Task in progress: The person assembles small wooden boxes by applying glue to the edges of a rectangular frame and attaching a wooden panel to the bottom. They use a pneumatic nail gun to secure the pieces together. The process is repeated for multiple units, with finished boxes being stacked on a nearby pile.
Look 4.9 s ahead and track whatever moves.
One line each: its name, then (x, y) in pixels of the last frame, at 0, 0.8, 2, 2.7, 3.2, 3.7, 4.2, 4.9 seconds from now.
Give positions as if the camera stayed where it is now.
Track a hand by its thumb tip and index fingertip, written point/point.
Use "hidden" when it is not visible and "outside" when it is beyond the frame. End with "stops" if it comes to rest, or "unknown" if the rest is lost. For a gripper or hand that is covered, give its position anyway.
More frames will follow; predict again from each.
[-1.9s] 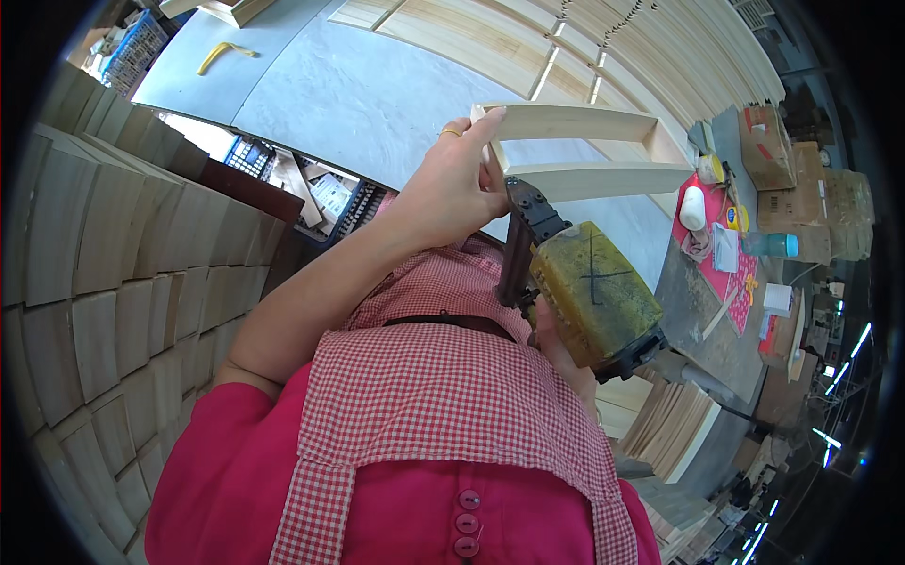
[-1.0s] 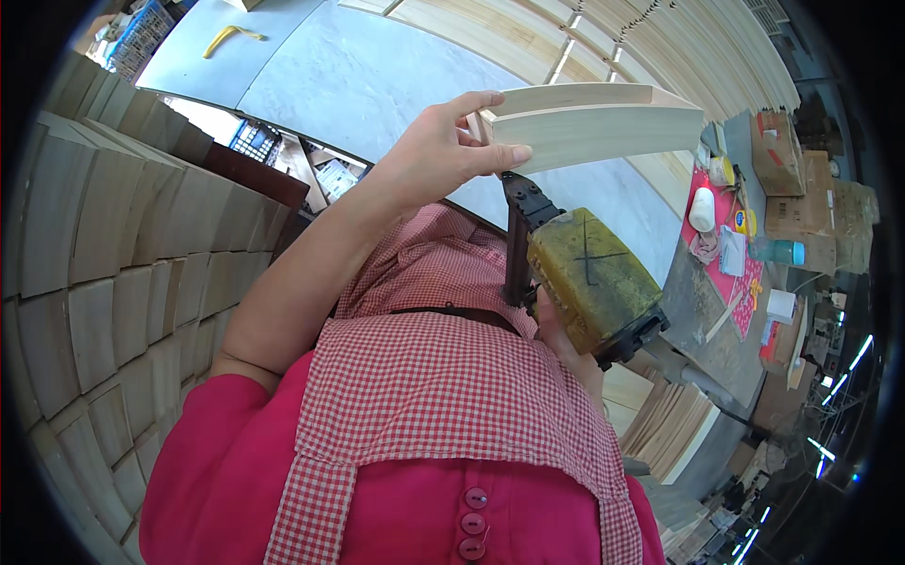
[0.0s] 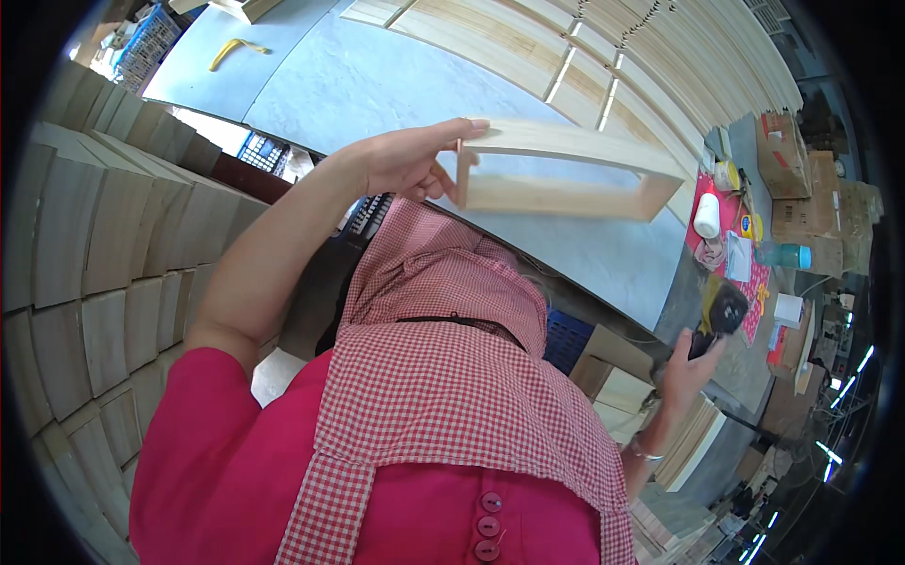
rectangular wooden box frame: (568, 171) (548, 162) stops
white glue bottle with red nozzle: (707, 215) (719, 207) (545, 142) (564, 100) (627, 146) (645, 164) (686, 203) (703, 256)
left hand: (482, 125)/(470, 170) (453, 104)/(447, 131) (530, 246)/(546, 221) (528, 239)/(558, 213) (524, 235)/(557, 206) (521, 231)/(553, 205) stops
right hand: (687, 328)/(714, 322) (701, 218)/(722, 226) (542, 166)/(579, 137) (548, 122)/(592, 105) (603, 168)/(643, 160) (616, 177)/(649, 173) (651, 215)/(684, 215) (673, 263)/(702, 265)

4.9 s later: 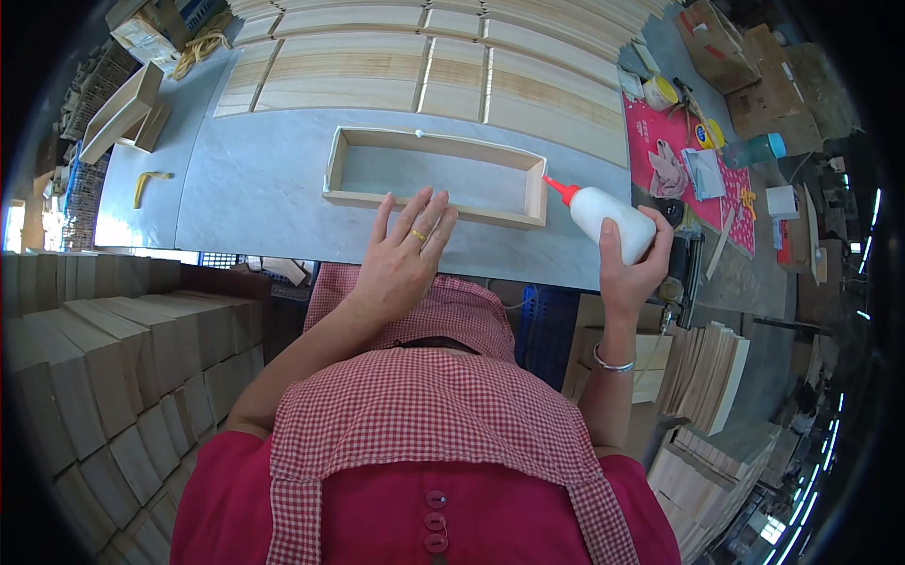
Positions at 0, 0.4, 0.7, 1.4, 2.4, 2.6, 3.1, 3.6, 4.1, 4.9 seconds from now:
white glue bottle with red nozzle: (607, 220) (581, 256) (424, 208) (503, 229) (610, 244) (641, 200) (642, 159) (642, 130) stops
left hand: (432, 251)/(449, 211) (436, 255)/(453, 216) (445, 278)/(454, 248) (450, 289)/(465, 260) (448, 286)/(463, 265) (436, 262)/(452, 236) (425, 222)/(446, 194) (433, 219)/(448, 195) (435, 257)/(442, 243) (430, 237)/(441, 228)
right hand: (606, 222)/(643, 209) (582, 258)/(614, 237) (429, 215)/(468, 175) (507, 229)/(546, 201) (619, 245)/(640, 240) (640, 205)/(661, 213) (583, 104)/(607, 86) (431, 95)/(452, 49) (456, 196)/(472, 151) (679, 146)/(695, 149)

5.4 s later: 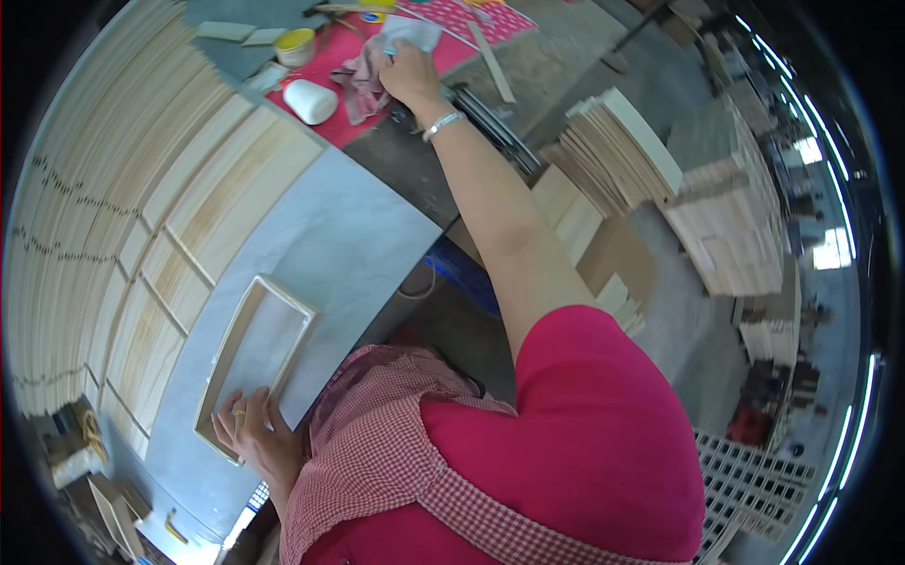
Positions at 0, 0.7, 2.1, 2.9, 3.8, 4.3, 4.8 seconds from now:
thin wooden panel: (568, 215) (548, 219) (261, 365) (259, 337) (261, 343) (260, 344) (257, 357)
left hand: (269, 405)/(261, 394) (270, 414)/(233, 393) (224, 473)/(218, 446) (248, 455)/(234, 451) (248, 459)/(241, 459) (246, 459)/(241, 462) (252, 470)/(244, 475)
right hand: (380, 57)/(394, 55) (508, 216)/(550, 222) (312, 358)/(239, 345) (311, 321)/(241, 305) (299, 325)/(260, 301) (328, 300)/(328, 295) (330, 306)/(326, 297)

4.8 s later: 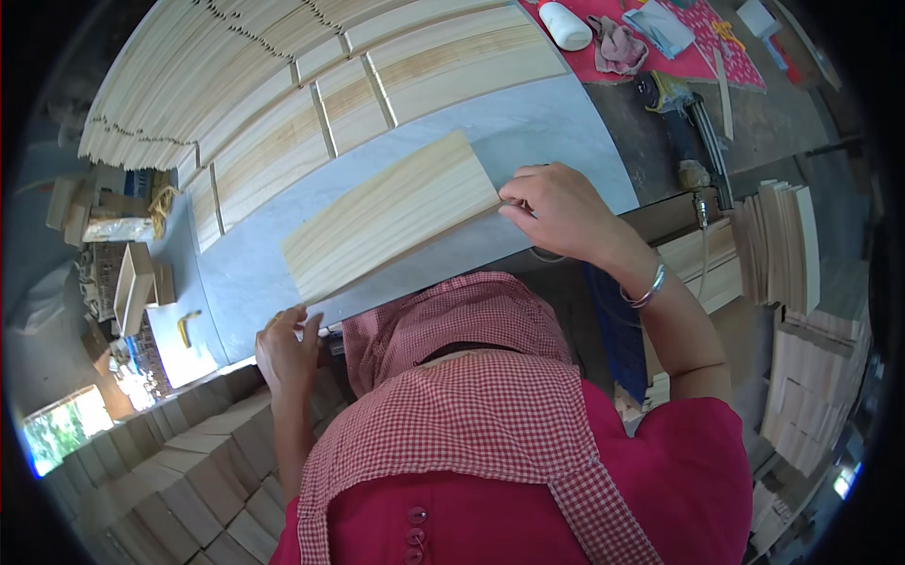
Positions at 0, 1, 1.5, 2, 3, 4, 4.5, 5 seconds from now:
yellow pneumatic nail gun: (679, 121) (679, 121) (679, 121) (679, 121) (660, 141) (595, 188) (572, 152) (572, 160)
left hand: (315, 316)/(303, 315) (462, 226)/(435, 199) (460, 227)/(434, 199) (467, 222)/(439, 199) (483, 205)/(460, 173) stops
right hand: (511, 207)/(511, 197) (472, 159)/(478, 147) (511, 215)/(520, 220) (513, 212)/(521, 211) (643, 182)/(660, 170) (569, 240)/(594, 235) (552, 201)/(579, 195) (549, 213)/(573, 207)

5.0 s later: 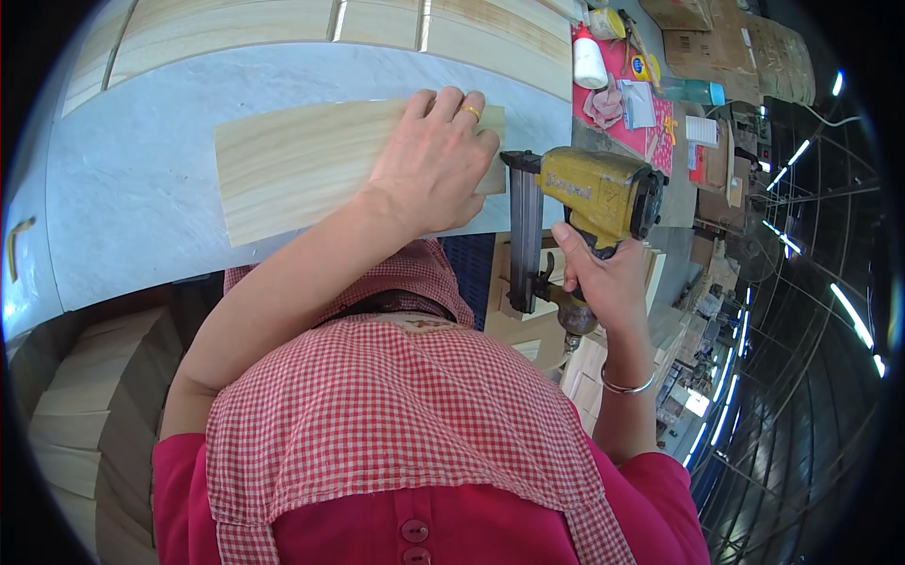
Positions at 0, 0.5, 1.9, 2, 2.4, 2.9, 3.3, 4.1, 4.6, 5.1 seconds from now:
rectangular wooden box frame: hidden hidden hidden hidden hidden (432, 157) (434, 153) (394, 151) (392, 150) (403, 152)
yellow pneumatic nail gun: (587, 198) (595, 137) (589, 216) (588, 213) (585, 223) (556, 239) (503, 240) (483, 190) (482, 173) (486, 103)
thin wooden panel: (356, 164) (358, 166) (444, 150) (444, 151) (448, 151) (449, 145) (447, 140) (427, 126) (412, 124) (418, 147)
left hand: (473, 187)/(471, 148) (473, 190)/(476, 134) (374, 189)/(375, 138) (371, 189)/(372, 140) (369, 191)/(372, 140) (356, 211)/(343, 153) (360, 207)/(347, 148) (366, 207)/(340, 140) (370, 213)/(327, 152) (366, 187)/(307, 149)
right hand: (555, 229)/(566, 230) (568, 170)/(581, 176) (564, 247)/(572, 237) (562, 246)/(570, 234) (555, 245)/(560, 253) (526, 270)/(538, 259) (475, 287)/(489, 255) (455, 249)/(477, 217) (462, 232)/(483, 199) (472, 160)/(498, 132)

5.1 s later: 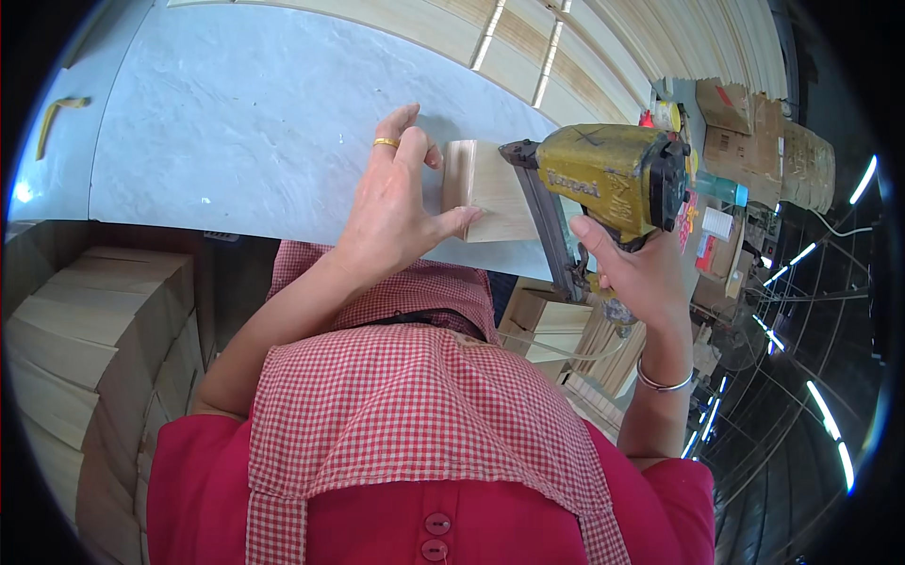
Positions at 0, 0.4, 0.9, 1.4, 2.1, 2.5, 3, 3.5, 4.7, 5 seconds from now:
rectangular wooden box frame: (509, 194) (507, 193) (519, 196) (548, 199) (557, 198) (325, 119) (342, 129) hidden hidden hidden
yellow pneumatic nail gun: (601, 184) (598, 186) (622, 186) (648, 198) (699, 242) (638, 229) (644, 284) stops
thin wooden panel: (523, 194) (519, 193) (529, 194) (557, 198) (564, 165) (328, 121) (345, 134) hidden hidden hidden
left hand: (464, 211)/(428, 160) (463, 212)/(426, 163) (465, 214)/(443, 165) (508, 229)/(534, 181) (510, 207)/(503, 145) (241, 172)/(237, 148) (328, 263)/(332, 239) unknown
right hand: (576, 223)/(592, 204) (571, 226)/(583, 209) (594, 216)/(605, 218) (623, 221)/(630, 230) (667, 250)/(673, 249) (625, 250)/(648, 240) (565, 201)/(588, 183) (504, 180)/(526, 157) (514, 193)/(528, 173) (586, 158)/(605, 132)

